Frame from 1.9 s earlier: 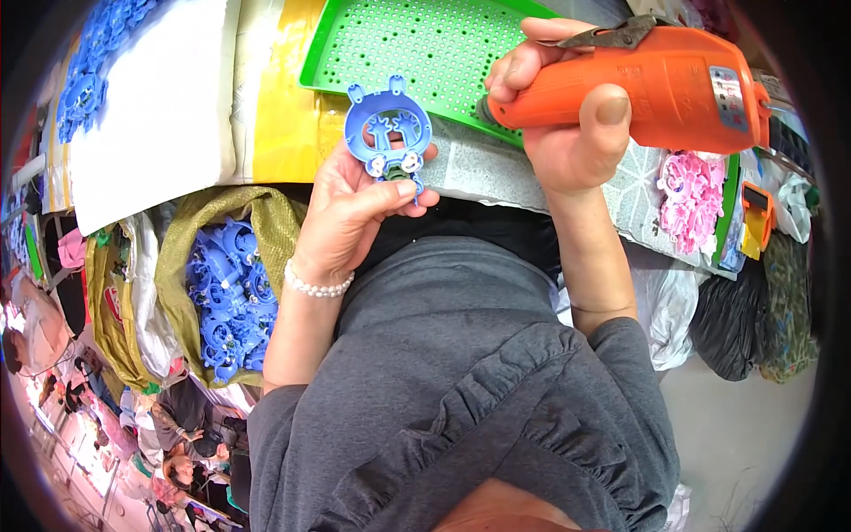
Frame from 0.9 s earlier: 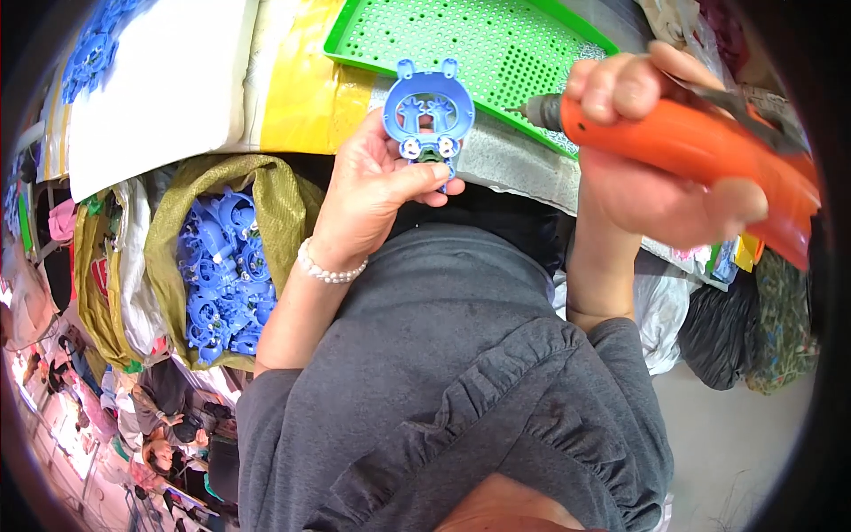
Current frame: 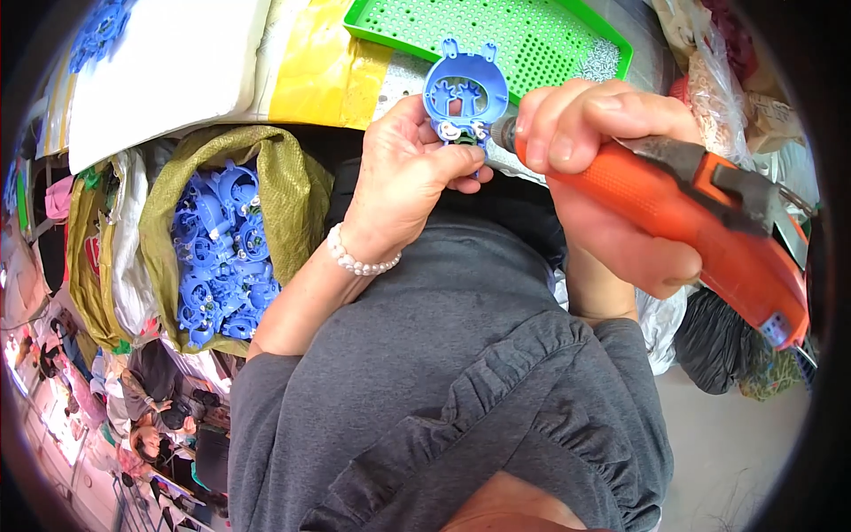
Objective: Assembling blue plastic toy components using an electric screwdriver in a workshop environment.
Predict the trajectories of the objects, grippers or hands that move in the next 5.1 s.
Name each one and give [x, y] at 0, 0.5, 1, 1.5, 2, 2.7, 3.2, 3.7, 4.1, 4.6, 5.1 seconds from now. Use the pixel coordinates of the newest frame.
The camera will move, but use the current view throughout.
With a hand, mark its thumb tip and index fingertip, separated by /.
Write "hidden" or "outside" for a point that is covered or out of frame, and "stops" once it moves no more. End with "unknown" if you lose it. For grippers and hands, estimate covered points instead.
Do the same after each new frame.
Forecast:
orange electric screwdriver: [672, 213] [711, 166] [670, 79] [669, 85] [684, 98] [666, 212] [657, 257] [673, 247] [673, 209] [666, 200] [661, 180]
blue plastic toy shell: [464, 101] [455, 106] [457, 113] [464, 111] [463, 110] [484, 118] [486, 117] [432, 113] [166, 221] hidden hidden
yellow-green woven sack of blue parts: [226, 242] [226, 242] [226, 242] [226, 242] [226, 242] [226, 242] [226, 242] [226, 242] [226, 242] [226, 242] [223, 264]
left hand: [481, 150]/[469, 112] [470, 155]/[459, 107] [476, 162]/[466, 109] [479, 160]/[468, 111] [472, 155]/[469, 110] [491, 166]/[489, 132] [497, 163]/[484, 133] [445, 159]/[432, 129] [198, 243]/[169, 221] [203, 237]/[170, 246] [152, 230]/[100, 254]
right hand: [696, 326]/[612, 93] [759, 268]/[684, 53] [691, 99]/[606, 8] [691, 103]/[603, 10] [726, 145]/[632, 16] [735, 340]/[644, 84] [672, 354]/[618, 154] [729, 347]/[690, 146] [726, 289]/[663, 119] [721, 257]/[637, 105] [714, 235]/[620, 87]

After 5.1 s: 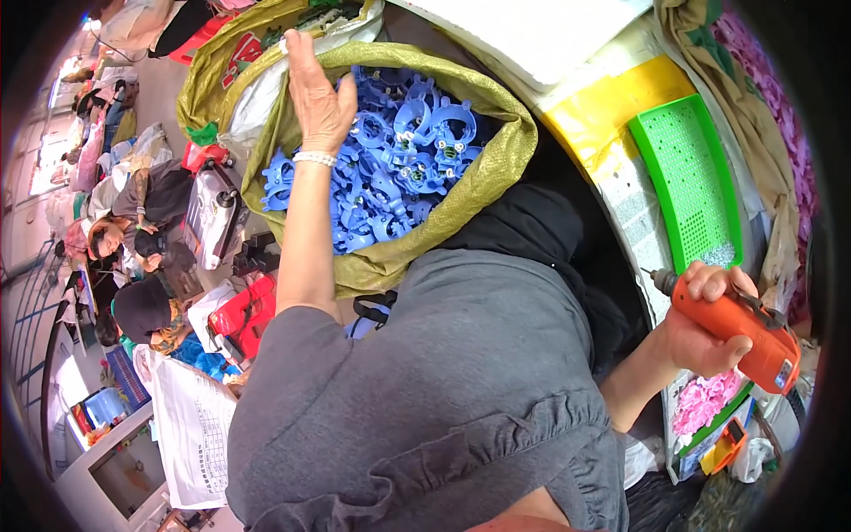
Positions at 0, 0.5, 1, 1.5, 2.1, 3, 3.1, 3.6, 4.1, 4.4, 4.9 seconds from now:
yellow-green woven sack of blue parts: [383, 160] [387, 151] [384, 155] [386, 167] [413, 150] stops
left hand: [352, 75]/[304, 38] [469, 132]/[468, 98] [512, 116]/[522, 108] [527, 156]/[542, 155] [495, 160]/[486, 115] outside outside outside outside outside [547, 14]/[547, 4]
right hand: [745, 365]/[741, 269] [742, 370]/[738, 276] [738, 365]/[733, 276] [741, 349]/[730, 262] [739, 348]/[732, 262] [750, 334]/[743, 270] [751, 330]/[743, 269] [747, 323]/[740, 266] [738, 328]/[733, 273] [735, 340]/[732, 289] [732, 342]/[730, 284]

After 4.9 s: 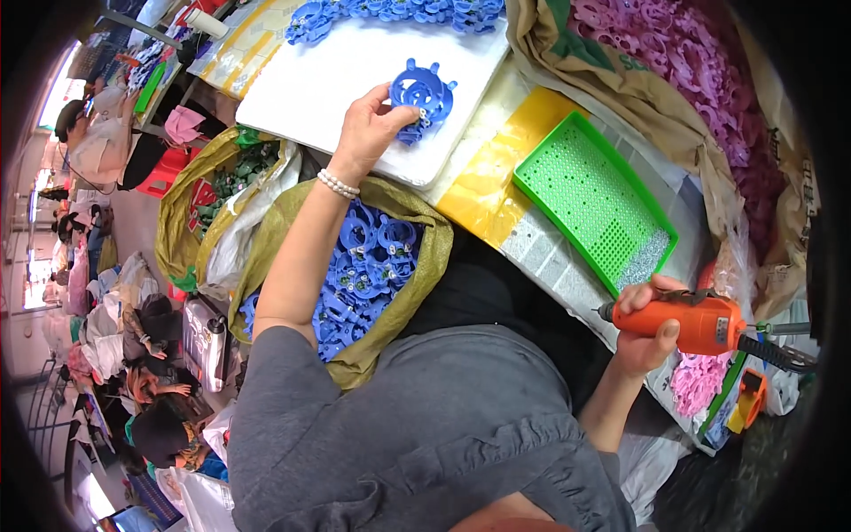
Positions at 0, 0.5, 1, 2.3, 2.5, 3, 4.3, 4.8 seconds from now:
orange electric screwdriver: [679, 319] [675, 323] [673, 321] [712, 277] [709, 252] [688, 242] [675, 302] [668, 301]
blue plastic toy shell: [418, 97] [383, 96] [372, 104] [545, 253] [557, 255] stops
blue plastic toy shell: [433, 106] [413, 106] stops
left hand: [416, 113]/[416, 99] [375, 106]/[386, 101] [360, 113]/[378, 108] [540, 282]/[550, 243] [556, 288]/[564, 251] [559, 287]/[564, 249] [563, 287]/[562, 258] [565, 289]/[564, 260]
right hand: [675, 330]/[660, 275] [675, 332]/[659, 278] [673, 329]/[658, 278] [727, 290]/[694, 228] [716, 230]/[685, 206] [697, 241]/[665, 199] [719, 382]/[677, 242] [703, 372]/[659, 241]

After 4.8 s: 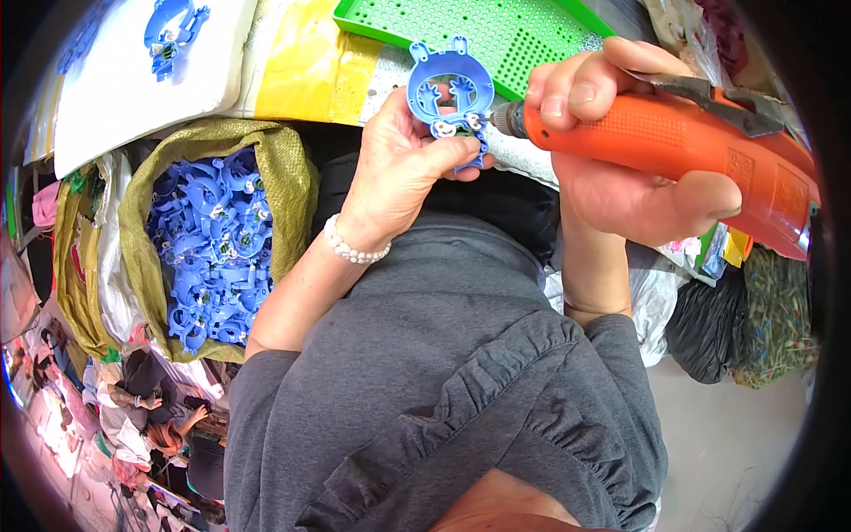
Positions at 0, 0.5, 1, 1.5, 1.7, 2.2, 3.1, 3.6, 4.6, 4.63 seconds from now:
orange electric screwdriver: [672, 144] [670, 168] [689, 141] [671, 148] [665, 142] [661, 141] [665, 146] [660, 175] [666, 162] [675, 170]
blue plastic toy shell: [451, 100] [446, 109] [442, 101] [446, 98] [445, 98] [445, 98] [435, 96] [443, 95] [413, 101] [419, 98]
left hand: [476, 140]/[460, 101] [476, 150]/[459, 106] [466, 141]/[448, 99] [470, 140]/[454, 97] [469, 138]/[451, 98] [469, 137]/[451, 97] [460, 132]/[445, 98] [469, 136]/[455, 101] [439, 136]/[437, 92] [440, 132]/[440, 90]
right hand: [742, 266]/[629, 33] [720, 278]/[601, 78] [760, 265]/[670, 34] [739, 254]/[629, 38] [732, 243]/[613, 35] [729, 244]/[604, 33] [758, 200]/[572, 9] [719, 284]/[579, 54] [735, 204]/[609, 29] [738, 221]/[623, 40]

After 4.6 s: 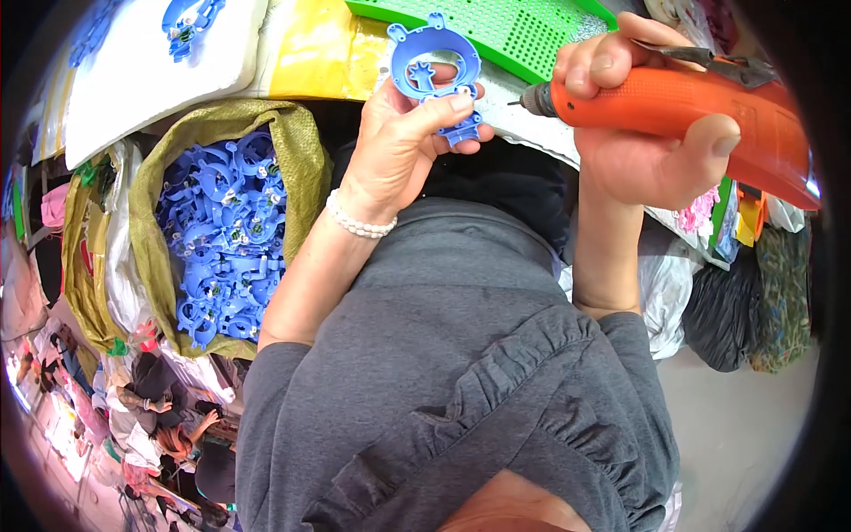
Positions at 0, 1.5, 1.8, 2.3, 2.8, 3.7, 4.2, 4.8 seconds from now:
orange electric screwdriver: [685, 113] [682, 114] [679, 110] [708, 166] [683, 133] [671, 183] [710, 112] [652, 8]
blue plastic toy shell: [437, 74] [439, 91] [455, 95] [447, 83] [446, 86] [470, 96] [444, 84] [455, 71]
left hand: [459, 105]/[457, 68] [377, 112]/[501, 62] [390, 120]/[507, 72] [477, 110]/[455, 62] [479, 112]/[452, 68] [490, 115]/[468, 88] [471, 95]/[461, 66] [485, 104]/[459, 64]
right hand: [749, 155]/[622, 4] [725, 113]/[613, 35] [717, 106]/[605, 33] [758, 305]/[695, 70] [756, 288]/[624, 7] [691, 260]/[618, 85] [772, 196]/[677, 16] [673, 18]/outside

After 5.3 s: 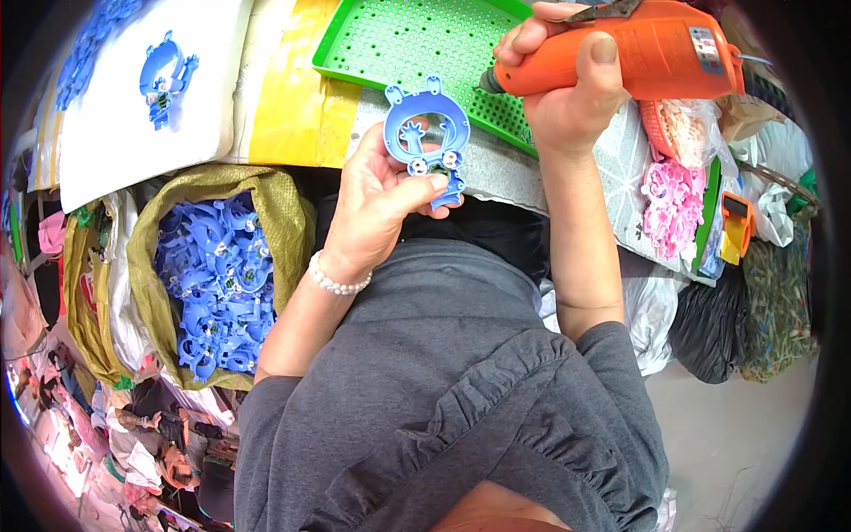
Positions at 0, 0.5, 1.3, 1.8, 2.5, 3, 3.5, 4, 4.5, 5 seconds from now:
orange electric screwdriver: [618, 57] [658, 90] [615, 57] [630, 67] [609, 50] [608, 48] [621, 57] [635, 67] [634, 215] [610, 199]
left hand: [447, 176]/[429, 130] [446, 177]/[436, 135] [444, 177]/[433, 134] [448, 180]/[433, 136] [453, 182]/[434, 139] [453, 181]/[434, 142] stops
right hand: [631, 64]/[563, 2] [695, 101]/[621, 17] [634, 53]/[571, 3] [630, 47]/[576, 7] stops

